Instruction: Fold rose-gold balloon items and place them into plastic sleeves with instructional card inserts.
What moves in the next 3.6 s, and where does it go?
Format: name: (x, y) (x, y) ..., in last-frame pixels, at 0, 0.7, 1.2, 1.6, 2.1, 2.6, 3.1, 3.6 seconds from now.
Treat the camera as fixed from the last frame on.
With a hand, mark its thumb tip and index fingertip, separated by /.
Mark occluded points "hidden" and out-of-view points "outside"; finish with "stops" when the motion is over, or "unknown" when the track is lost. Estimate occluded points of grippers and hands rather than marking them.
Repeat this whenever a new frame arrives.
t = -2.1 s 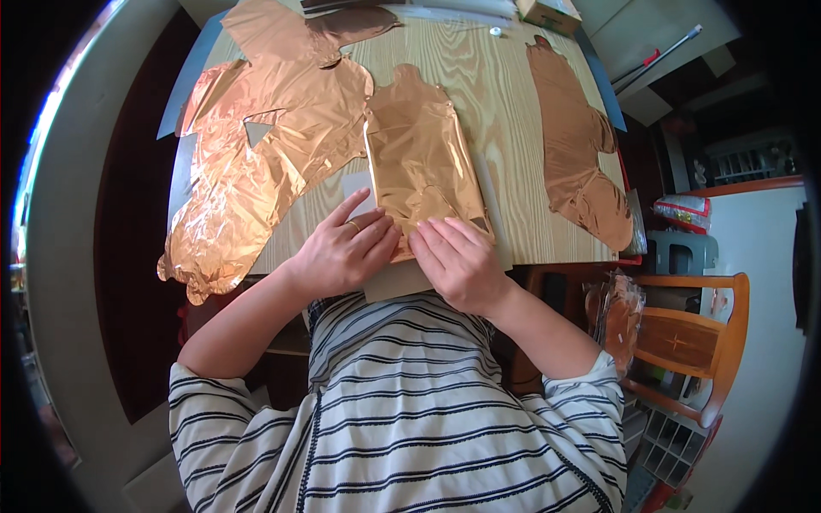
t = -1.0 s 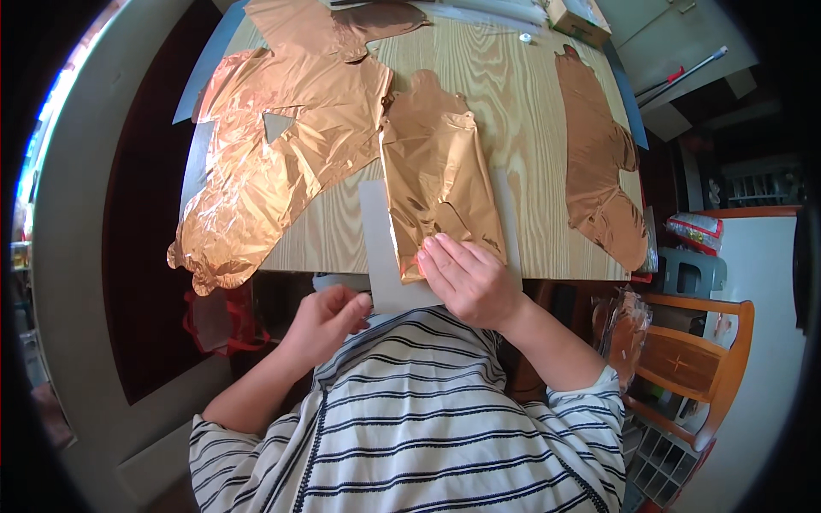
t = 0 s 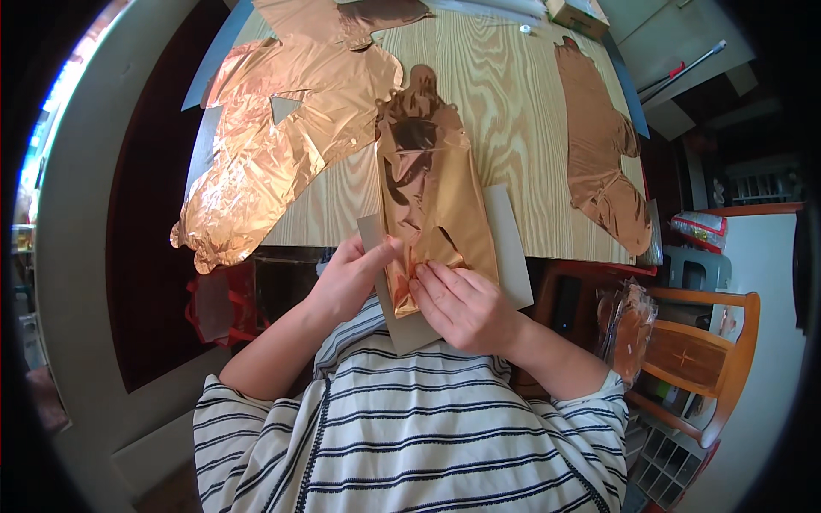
rose-gold foil balloon: (432, 199) (430, 197) (439, 199) (437, 206) (447, 181) (448, 164) (450, 160) (456, 173)
grey-white insert card: (505, 256) (506, 253) (517, 273) (512, 261) (449, 288) (454, 271) (521, 230) (521, 230)
left hand: (396, 241)/(404, 244) (390, 231)/(409, 231) (390, 232)/(411, 228) (387, 234)/(409, 233) (406, 185)/(403, 159) (432, 219)/(441, 170) (435, 231)/(444, 177) (439, 238)/(449, 185)
right hand: (438, 308)/(421, 283) (435, 308)/(438, 280) (533, 230)/(549, 225) (494, 297)/(484, 302) (503, 242)/(499, 242) (504, 231)/(513, 206) (427, 285)/(453, 219) (529, 270)/(547, 260)

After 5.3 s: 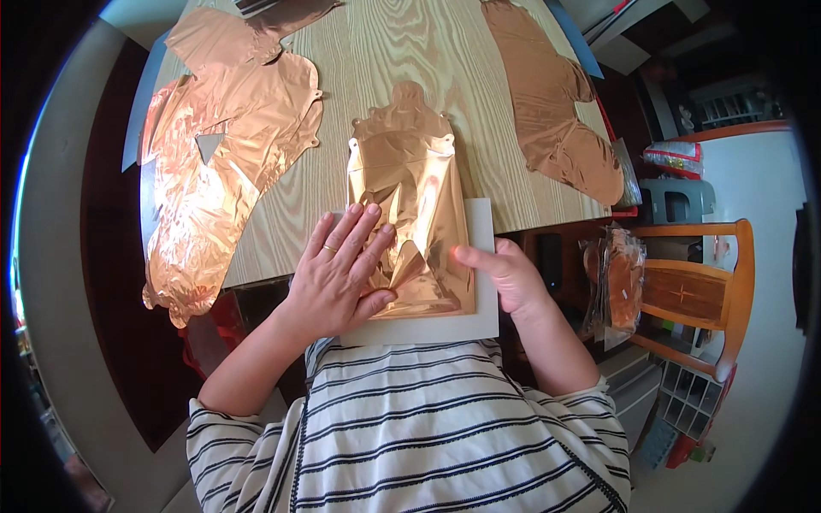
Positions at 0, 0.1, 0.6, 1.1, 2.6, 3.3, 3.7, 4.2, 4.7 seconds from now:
rose-gold foil balloon: (409, 208) (409, 213) (406, 234) (417, 247) (427, 347) (425, 320) (407, 190) (416, 183) (400, 182)
grey-white insert card: (423, 328) (423, 334) (423, 358) (426, 373) (515, 370) (529, 330) (415, 258) (422, 252) (422, 252)
right hand: (460, 252)/(446, 246) (456, 257)/(444, 248) (467, 280)/(462, 275) (473, 242)/(475, 196) (504, 324)/(504, 303) (495, 249)/(502, 243) (437, 143)/(448, 147) (441, 140)/(455, 140) (393, 191)/(399, 132)

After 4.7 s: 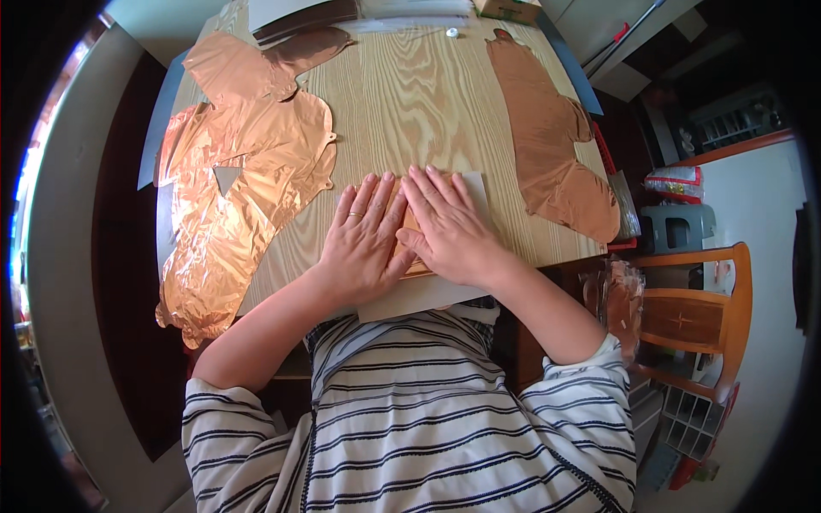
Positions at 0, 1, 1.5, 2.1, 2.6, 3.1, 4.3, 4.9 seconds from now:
rose-gold foil balloon: (408, 226) (415, 230) (432, 225) (429, 227) (431, 226) (422, 221) (414, 210) (417, 205)
grey-white insert card: (423, 292) (423, 292) (442, 287) (504, 278) (491, 108) (477, 198) stops
left hand: (411, 250)/(400, 187) (414, 245)/(404, 189) (424, 244)/(407, 190) (429, 259)/(409, 192) (434, 283)/(411, 190) (430, 286)/(404, 189) (388, 168)/(377, 169) (399, 153)/(390, 155)
right hand: (401, 234)/(408, 177) (422, 224)/(430, 175) (499, 282)/(483, 287) (563, 302)/(551, 292) (524, 166)/(530, 164) (483, 219)/(500, 202) (419, 181)/(417, 140) (414, 153)/(416, 154)

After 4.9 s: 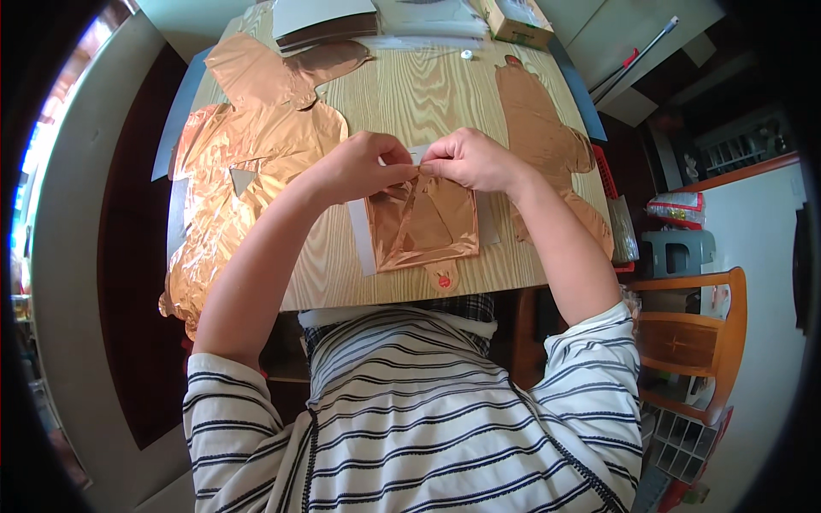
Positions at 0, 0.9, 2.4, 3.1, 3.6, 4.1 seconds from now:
rose-gold foil balloon: (423, 221) (418, 217) (410, 208) (417, 217) (421, 220) (429, 211)
left hand: (409, 170)/(400, 171) (400, 175)/(389, 186) (365, 183)/(346, 144) (370, 244)/(351, 194) (395, 228)/(401, 185) (402, 257)/(404, 191)
right hand: (423, 171)/(425, 172) (425, 165)/(429, 171) (421, 165)/(424, 171) (425, 176)/(431, 179) (431, 178)/(436, 181) (439, 170)/(450, 148)

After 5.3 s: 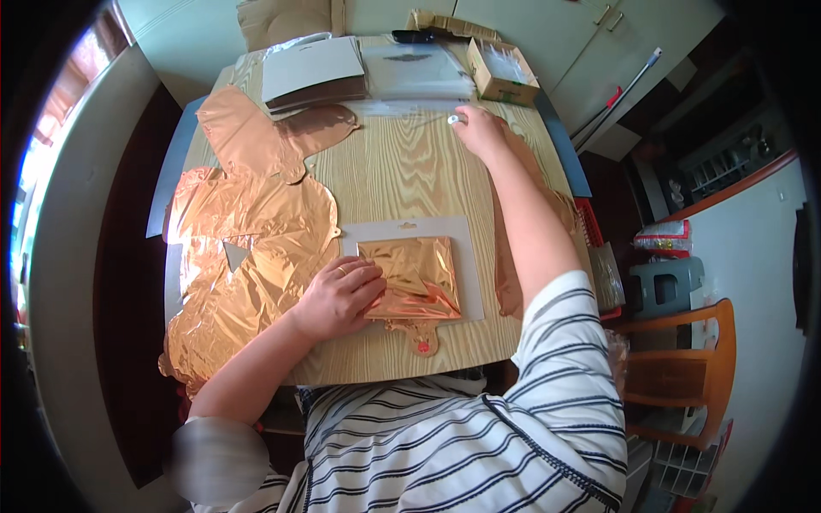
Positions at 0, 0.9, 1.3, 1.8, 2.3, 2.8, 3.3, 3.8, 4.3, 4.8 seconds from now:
rose-gold foil balloon: (409, 277) (408, 277) (410, 287) (413, 281) (414, 281) (413, 287) (422, 346) (422, 340) (418, 322) (414, 316)
grey-white insert card: (466, 267) (466, 267) (466, 267) (466, 267) (466, 267) (416, 235) (417, 296) (420, 302) (405, 389) (405, 389)
small white roll: (454, 121) (400, 310) (400, 310) (400, 310) (400, 310) (400, 310) (400, 310) (400, 310) hidden hidden
left hand: (378, 299)/(385, 282) (367, 278)/(381, 264) (372, 281)/(382, 275) (376, 274)/(379, 262) (376, 279)/(384, 270) (376, 287)/(381, 274) (374, 352)/(384, 338) (374, 343)/(387, 331) (382, 326)/(389, 312) (382, 318)/(387, 303)
right hand: (455, 121)/(457, 120) (426, 327)/(427, 291) (434, 367)/(422, 323) (439, 342)/(425, 319) (444, 344)/(431, 328) (463, 328)/(459, 307) (482, 381)/(479, 359) (449, 382)/(447, 374) (431, 335)/(436, 333) (421, 364)/(421, 354)

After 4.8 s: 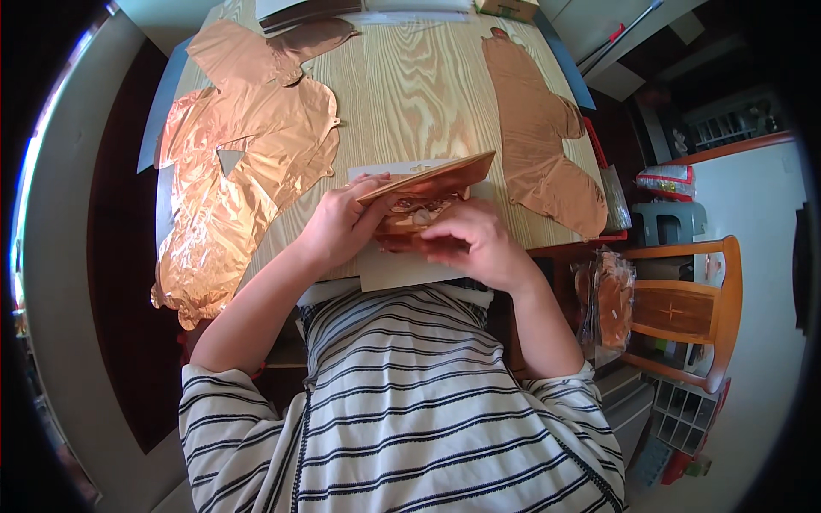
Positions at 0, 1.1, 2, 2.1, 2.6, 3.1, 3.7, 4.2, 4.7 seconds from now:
rose-gold foil balloon: (423, 196) (421, 194) (433, 208) (431, 217) (421, 213) (414, 210) (415, 207) (441, 230) (435, 243)
grey-white insert card: (408, 267) (408, 267) (408, 267) (408, 267) (408, 267) (408, 267) (408, 267) (456, 279) (506, 252)
left hand: (388, 200)/(393, 186) (391, 201)/(397, 186) (388, 233)/(415, 207) (391, 232)/(415, 209) (401, 270)/(409, 194) (415, 239)/(394, 167) (422, 247)/(400, 172) (429, 271)/(407, 197) (412, 228)/(399, 181)
right hand: (432, 250)/(432, 239) (438, 208)/(453, 198) (481, 232)/(478, 209) (510, 231)/(505, 210) (429, 216)/(442, 166) (421, 219)/(436, 163) (420, 219)/(437, 162) (473, 287)/(459, 280) (451, 272)/(440, 270)

